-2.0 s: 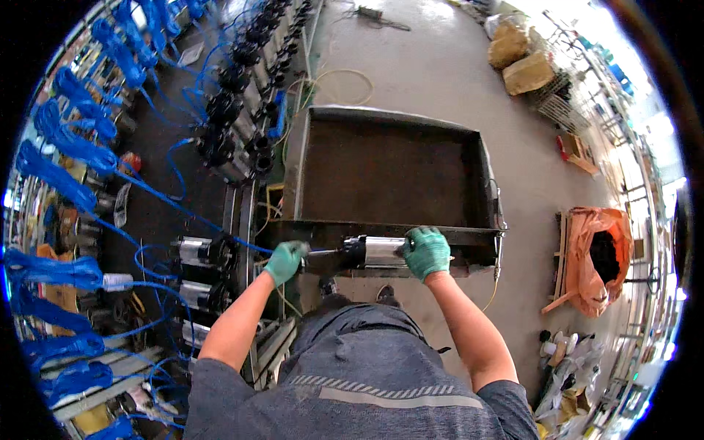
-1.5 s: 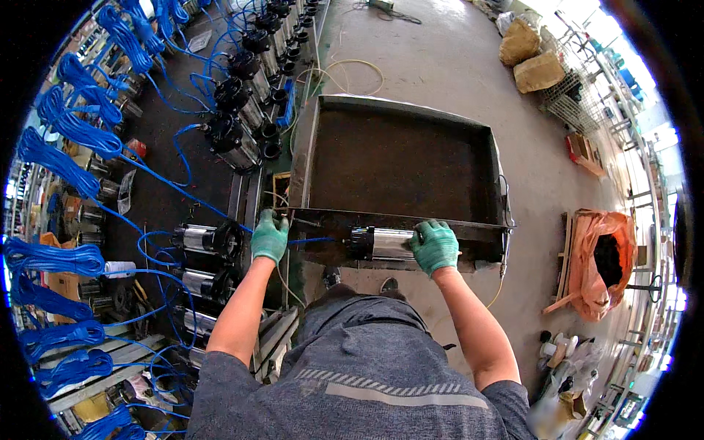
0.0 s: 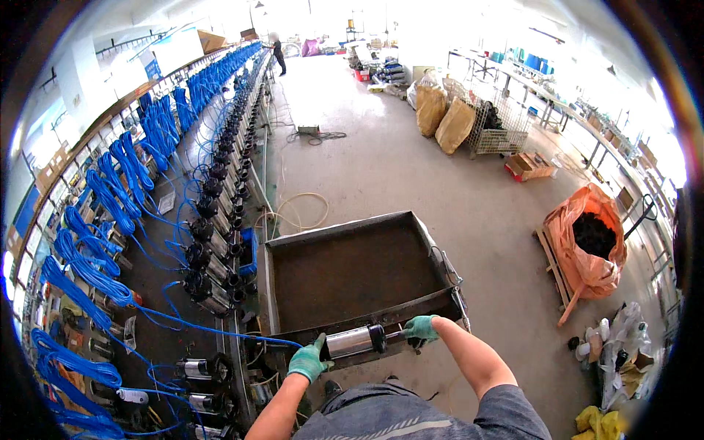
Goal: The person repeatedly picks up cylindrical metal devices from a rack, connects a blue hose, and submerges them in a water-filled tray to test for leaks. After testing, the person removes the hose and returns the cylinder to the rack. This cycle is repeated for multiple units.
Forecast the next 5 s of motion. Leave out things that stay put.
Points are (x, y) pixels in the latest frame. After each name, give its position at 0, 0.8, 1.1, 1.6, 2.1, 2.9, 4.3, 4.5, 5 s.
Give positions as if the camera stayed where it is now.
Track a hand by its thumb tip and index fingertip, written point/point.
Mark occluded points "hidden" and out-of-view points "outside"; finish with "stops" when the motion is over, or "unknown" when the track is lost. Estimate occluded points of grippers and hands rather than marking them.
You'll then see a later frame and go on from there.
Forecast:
steel and black cylindrical pump with blue cable: (351, 342) (353, 341) (352, 340) (350, 340) (349, 341) (349, 342) (407, 311) (407, 311) (400, 312)
slim metal hand tool: (400, 333) (401, 336) (399, 335) (399, 335) (399, 334) (401, 333) (459, 304) stops
left hand: (333, 365)/(322, 333) (334, 362)/(324, 332) (333, 365)/(321, 333) (331, 364)/(321, 332) (331, 365)/(319, 333) (330, 365)/(319, 334) (305, 324)/(319, 313) (312, 326)/(323, 315) (320, 329)/(330, 318)
right hand: (402, 333)/(406, 339) (398, 329)/(402, 338) (399, 332)/(393, 329) (398, 332)/(391, 331) (398, 338)/(396, 338) (397, 327)/(389, 329) (461, 316)/(463, 312) (455, 320)/(458, 314) (425, 321)/(426, 317)

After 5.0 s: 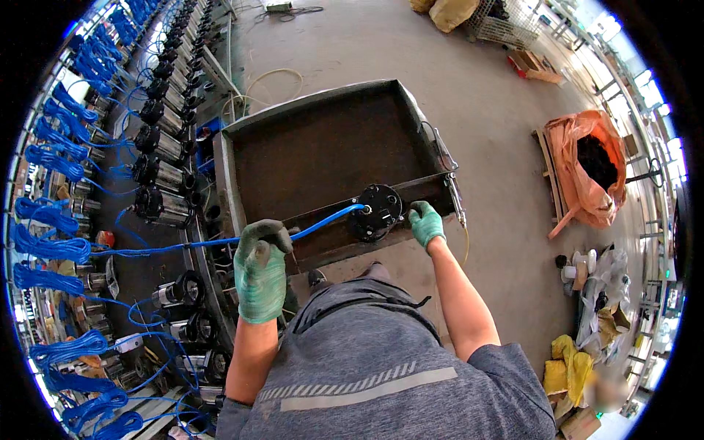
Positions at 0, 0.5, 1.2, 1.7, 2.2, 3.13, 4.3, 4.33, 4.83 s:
steel and black cylindrical pump with blue cable: (376, 212) (335, 237) (370, 216) (375, 214) (346, 227) (173, 249) (169, 255) stops
steel and black cylindrical pump with blue cable: (164, 207) (164, 207) (164, 207) (164, 207) (164, 207) (164, 207) (168, 208) (169, 209) (275, 223)
left hand: (263, 245)/(279, 225) (182, 255)/(195, 246) (214, 243)/(235, 230) (237, 242)/(255, 226) (183, 249)/(199, 237) (122, 251)/(129, 247) (142, 192)/(160, 199) (144, 192)/(162, 200) (169, 218)/(197, 238)
right hand: (411, 211)/(412, 205) (382, 214)/(389, 202) (399, 208)/(402, 202) (403, 211)/(405, 207) (402, 215)/(399, 203) (173, 235)/(184, 220) (329, 243)/(330, 243) (328, 243)/(329, 243) (333, 228)/(327, 209)

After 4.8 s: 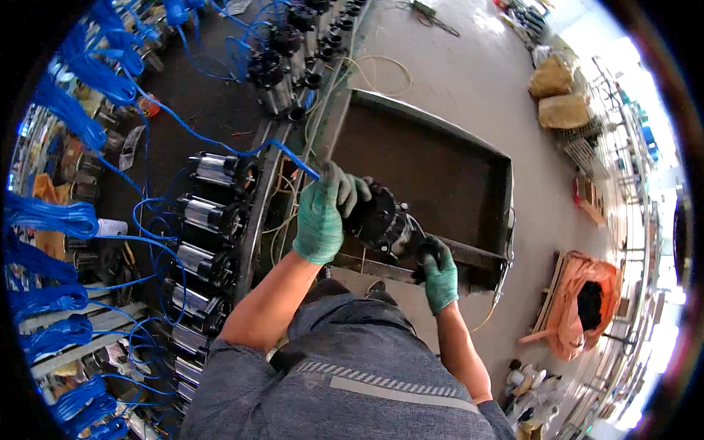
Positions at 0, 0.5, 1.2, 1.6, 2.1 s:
steel and black cylindrical pump with blue cable: (384, 223) (396, 255) (381, 247) (373, 243) (372, 241)
slim metal hand tool: (505, 283) (505, 283) (505, 283) (499, 283) (474, 283)
left hand: (329, 161)/(339, 202) (342, 228)/(342, 236) (362, 255)/(344, 236) (356, 256)/(340, 234) (357, 254)/(338, 230)
right hand: (426, 257)/(428, 237) (437, 265)/(442, 253) (477, 292)/(485, 292) (482, 283)/(486, 285) (460, 280)/(458, 273)

